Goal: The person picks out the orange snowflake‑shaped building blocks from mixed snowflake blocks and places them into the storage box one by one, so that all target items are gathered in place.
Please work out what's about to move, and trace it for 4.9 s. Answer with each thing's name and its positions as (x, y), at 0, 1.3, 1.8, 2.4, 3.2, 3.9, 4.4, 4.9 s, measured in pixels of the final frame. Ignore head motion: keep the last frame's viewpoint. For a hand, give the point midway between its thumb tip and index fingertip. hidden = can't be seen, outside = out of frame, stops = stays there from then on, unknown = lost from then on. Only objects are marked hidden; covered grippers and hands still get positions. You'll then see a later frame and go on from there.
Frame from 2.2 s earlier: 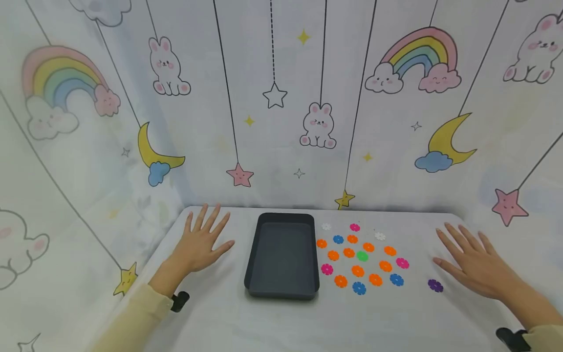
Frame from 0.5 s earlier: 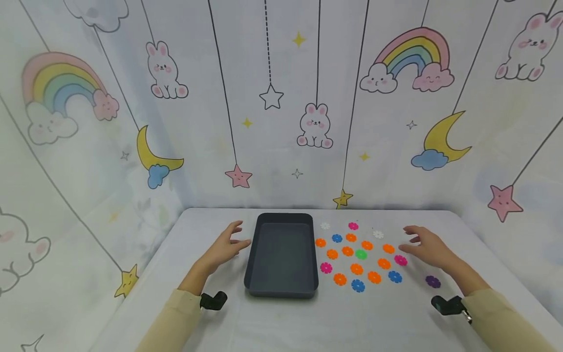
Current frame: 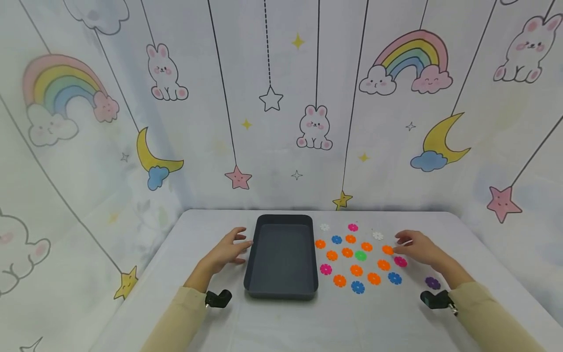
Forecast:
orange snowflake block: (388, 250) (387, 250) (379, 246) (361, 246) (326, 249) (293, 261) (270, 267) (260, 273)
right hand: (397, 245) (393, 249) (384, 246) (366, 246) (331, 247) (298, 260) (274, 266) (264, 271)

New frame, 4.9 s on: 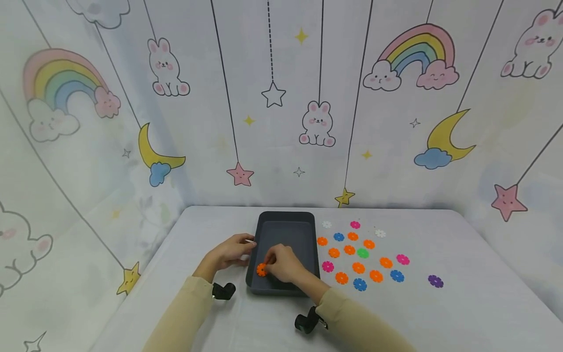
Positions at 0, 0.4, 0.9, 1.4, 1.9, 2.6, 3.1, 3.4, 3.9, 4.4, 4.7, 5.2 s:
orange snowflake block: (369, 243) (369, 243) (369, 243) (369, 243) (369, 243) (369, 243) (368, 243) (369, 243) (369, 243) (358, 242) (346, 243) (330, 248)
right hand: (266, 268) (265, 268) (276, 266) (314, 261) (357, 239) (373, 244) (374, 246) (376, 244) (374, 244) (363, 241) (351, 243) (336, 246)

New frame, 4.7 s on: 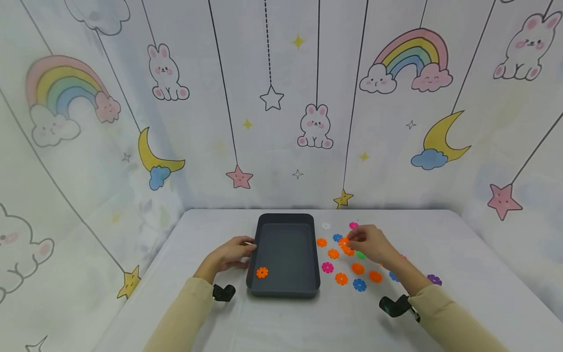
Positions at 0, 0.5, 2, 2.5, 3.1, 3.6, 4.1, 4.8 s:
orange snowflake block: (345, 243) (330, 248) (284, 264) (277, 268) stops
right hand: (350, 244) (335, 247) (287, 263) (281, 267) (281, 268) (282, 266) (287, 269) (342, 257)

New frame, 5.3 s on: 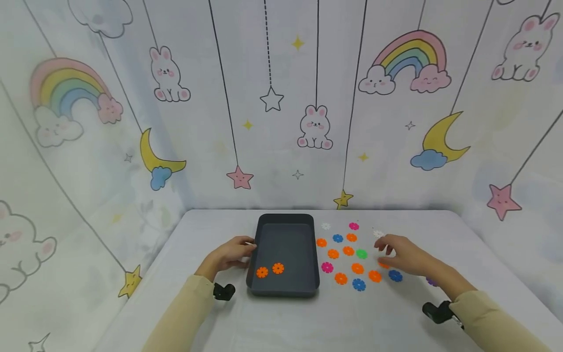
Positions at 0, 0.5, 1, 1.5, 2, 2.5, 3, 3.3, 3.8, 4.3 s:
orange snowflake block: (384, 264) (384, 263) (384, 261) (384, 259) (368, 252) (338, 249) (306, 244) (288, 242) (271, 249) (268, 257)
right hand: (377, 257) (388, 262) (388, 263) (389, 259) (371, 252) (343, 248) (311, 242) (292, 242) (275, 247) (273, 255)

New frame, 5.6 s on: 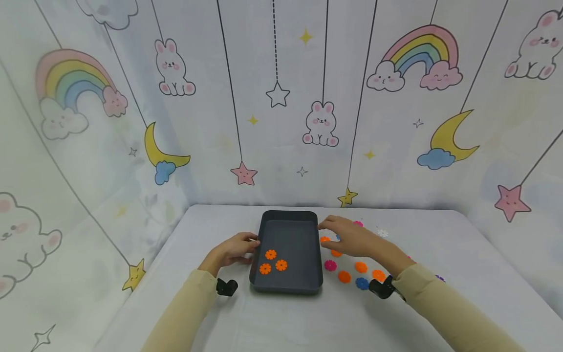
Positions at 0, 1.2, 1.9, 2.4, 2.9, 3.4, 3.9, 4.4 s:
orange snowflake block: (378, 275) (378, 275) (378, 275) (375, 278) (375, 278) (369, 270) (343, 254) (312, 244)
right hand: (322, 240) (381, 276) (382, 277) (380, 278) (378, 281) (374, 269) (348, 253) (317, 243)

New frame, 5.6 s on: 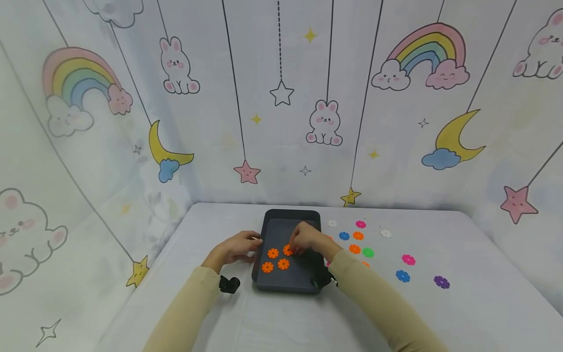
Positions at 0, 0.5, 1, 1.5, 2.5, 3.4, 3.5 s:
right hand: (292, 249) (291, 248) (307, 242) (343, 250) (369, 269) (366, 265) (365, 264)

